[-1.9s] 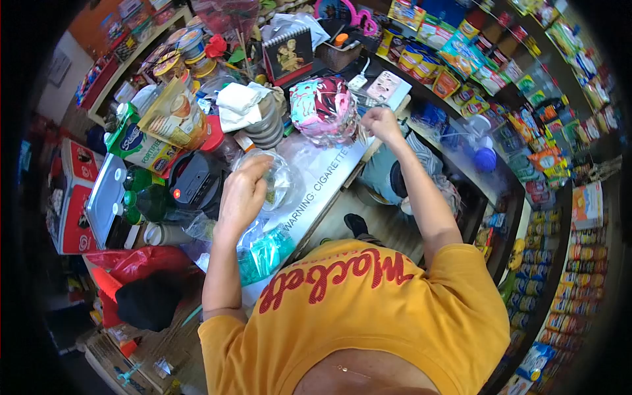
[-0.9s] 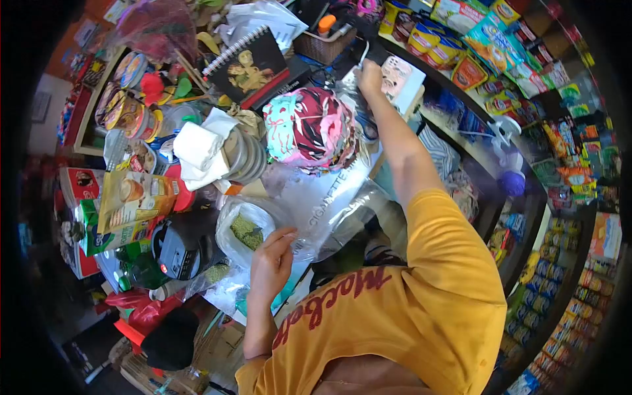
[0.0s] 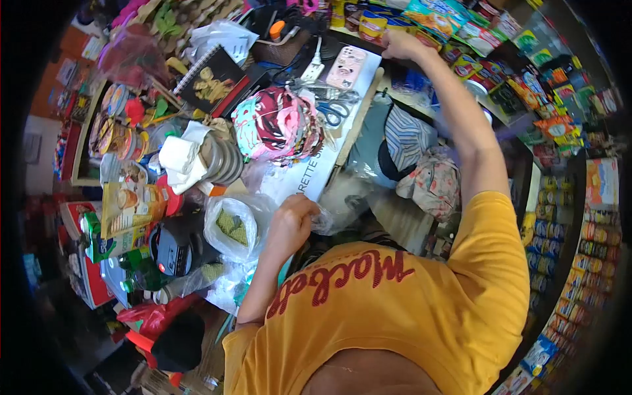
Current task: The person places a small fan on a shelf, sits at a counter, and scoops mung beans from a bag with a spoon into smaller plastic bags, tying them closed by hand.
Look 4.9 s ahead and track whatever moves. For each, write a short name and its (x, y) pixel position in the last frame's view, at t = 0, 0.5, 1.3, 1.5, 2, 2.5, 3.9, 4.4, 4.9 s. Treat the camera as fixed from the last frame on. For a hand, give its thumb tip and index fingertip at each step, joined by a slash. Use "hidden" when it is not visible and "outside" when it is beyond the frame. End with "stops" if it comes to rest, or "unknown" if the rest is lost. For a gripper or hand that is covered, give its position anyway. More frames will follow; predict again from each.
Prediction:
small purple and white clip fan: (482, 113) (482, 113) (482, 126) (481, 127) (503, 142) (504, 148) (501, 156) (496, 157) (498, 148)
small clear plastic bag: (341, 202) (375, 180) (469, 173) (471, 175) (486, 180) (487, 190) hidden hidden hidden
left hand: (303, 212)/(312, 209) (351, 162)/(355, 160) (477, 159)/(464, 137) (482, 157)/(472, 139) (499, 165)/(497, 149) (500, 174)/(498, 157) (493, 183)/(492, 168) (486, 183)/(484, 165) (496, 171)/(491, 154)
right hand: (385, 56)/(385, 47) (494, 90)/(496, 87) (472, 106)/(470, 72) (473, 107)/(470, 82) (494, 117)/(495, 99) (500, 129)/(496, 98) (501, 130)/(498, 102) (496, 133)/(496, 103) (496, 123)/(492, 96)

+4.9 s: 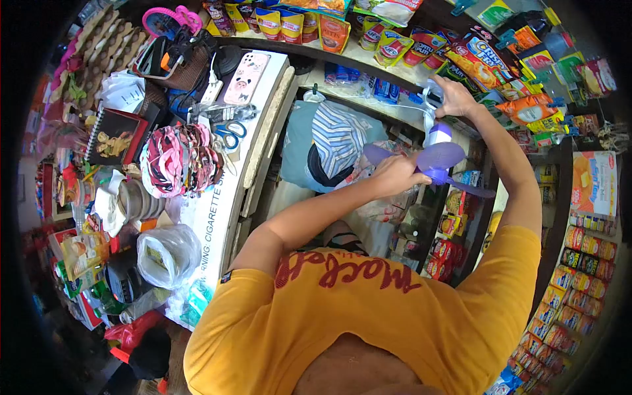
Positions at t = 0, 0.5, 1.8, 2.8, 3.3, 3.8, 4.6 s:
small purple and white clip fan: (436, 148) (439, 158) (436, 162) (441, 155) (436, 138) stops
small clear plastic bag: hidden hidden hidden hidden (245, 245) (214, 272) (181, 291)
left hand: (429, 182)/(425, 157) (429, 194)/(422, 171) (425, 196)/(423, 169) (395, 189)/(392, 159) (240, 234)/(240, 221) (210, 270)/(213, 261) (191, 297)/(181, 293)
right hand: (440, 112)/(432, 77) (441, 122)/(436, 84) (438, 126)/(436, 88) (427, 106)/(425, 71) (213, 74)/(226, 62) (211, 83)/(217, 80) (175, 295)/(169, 283)

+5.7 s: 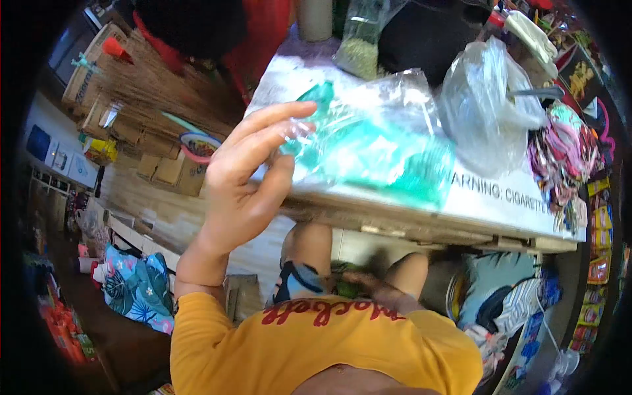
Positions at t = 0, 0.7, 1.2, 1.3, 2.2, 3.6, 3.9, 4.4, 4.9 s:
small clear plastic bag: (370, 118) (416, 88) (493, 166) (512, 153) (467, 107) (471, 106) (474, 105) (482, 100) (481, 99)
metal spoon: (535, 93) (535, 93) (535, 93) (535, 93) (535, 93) (520, 94) (521, 92) (531, 79) (529, 69)
left hand: (281, 155)/(304, 126) (347, 97)/(371, 76) (447, 166)/(476, 143) (482, 198)/(516, 181) (457, 69)/(467, 55) (487, 63)/(498, 55) (496, 75)/(495, 65) (520, 88)/(496, 59) (519, 83)/(506, 67)
right hand: (350, 270)/(355, 269) (359, 256)/(359, 250) (466, 246)/(485, 213) (483, 192)/(518, 149) (499, 120)/(510, 85) (538, 95)/(545, 96) (545, 97)/(549, 98) (562, 89)/(562, 89) (554, 64)/(553, 61)

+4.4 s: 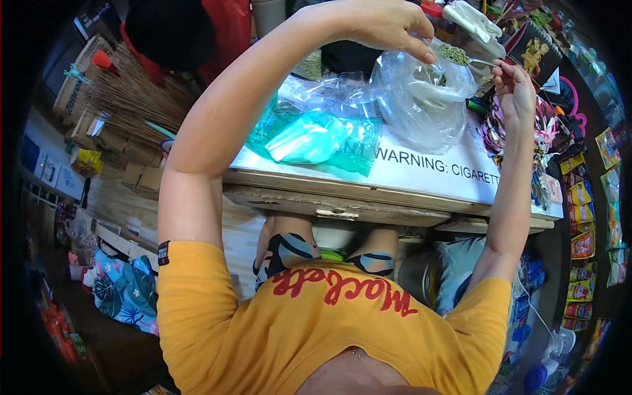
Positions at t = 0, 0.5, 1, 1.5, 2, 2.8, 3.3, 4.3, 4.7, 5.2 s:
small clear plastic bag: (397, 79) (399, 79) (387, 80) (378, 80) (385, 82) (382, 84) (373, 86) (376, 88) (376, 87) (370, 85)
metal spoon: (472, 60) (463, 50) (475, 48) (451, 72) (465, 69) (432, 51) (451, 60) (467, 70) (469, 54) (439, 41)
left hand: (430, 61)/(408, 42) (432, 58)/(423, 48) (414, 57)/(414, 49) (402, 56)/(396, 45) (418, 58)/(411, 48) (418, 57)/(410, 48) (403, 49)/(399, 41) (411, 55)/(410, 45) (413, 57)/(413, 49) (400, 52)/(396, 43)
right hand: (504, 63)/(505, 64) (487, 39)/(487, 37) (520, 41)/(523, 38) (471, 62)/(479, 63) (493, 67)/(492, 65) (461, 35)/(467, 32) (482, 47)/(488, 45) (497, 68)/(500, 69) (505, 51)/(507, 52) (481, 29)/(486, 24)

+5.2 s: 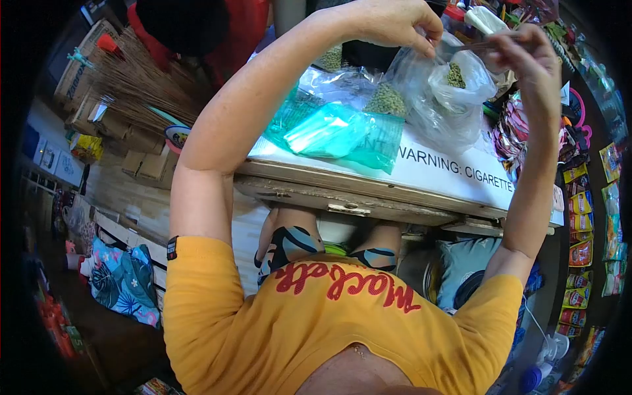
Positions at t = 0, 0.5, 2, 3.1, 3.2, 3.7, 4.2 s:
metal spoon: (466, 46) (471, 77) (453, 52) (484, 80) (486, 79) (491, 63) (468, 48)
left hand: (431, 53)/(426, 44) (431, 49)/(426, 40) (438, 56)/(432, 49) (440, 61)/(441, 51) (440, 62)/(440, 52) (442, 65)/(440, 55) (435, 60)/(433, 50)
right hand: (507, 40)/(512, 36) (493, 68)/(502, 68) (489, 43)/(502, 41) (513, 80)/(513, 80) (515, 80)/(515, 80) (526, 67)/(524, 66) (505, 45)/(516, 46)

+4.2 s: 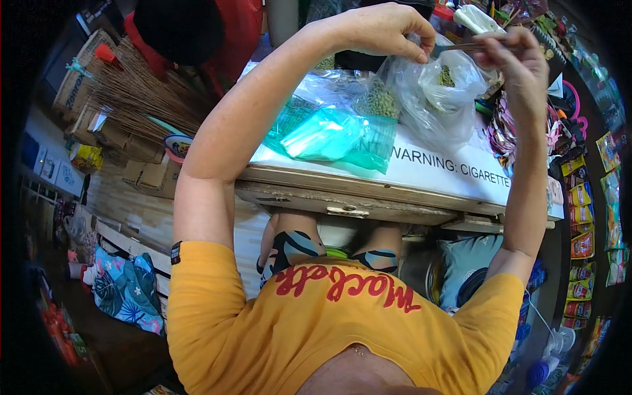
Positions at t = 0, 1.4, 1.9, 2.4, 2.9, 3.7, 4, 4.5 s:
small clear plastic bag: (386, 87) (392, 88) (391, 88) (388, 83) (364, 46) (350, 62) (339, 48) (317, 36)
metal spoon: (456, 46) (481, 74) (480, 53) (461, 32) (478, 57) hidden hidden (476, 65)
left hand: (423, 60)/(422, 51) (432, 60)/(429, 52) (427, 61)/(424, 50) (416, 50)/(416, 39) outside outside outside (298, 4)/(295, 4)
right hand: (492, 41)/(503, 42) (507, 72)/(506, 69) (514, 54)/(512, 53) (511, 31)/(515, 28) (473, 55)/(482, 43) outside/(381, 1) outside outside

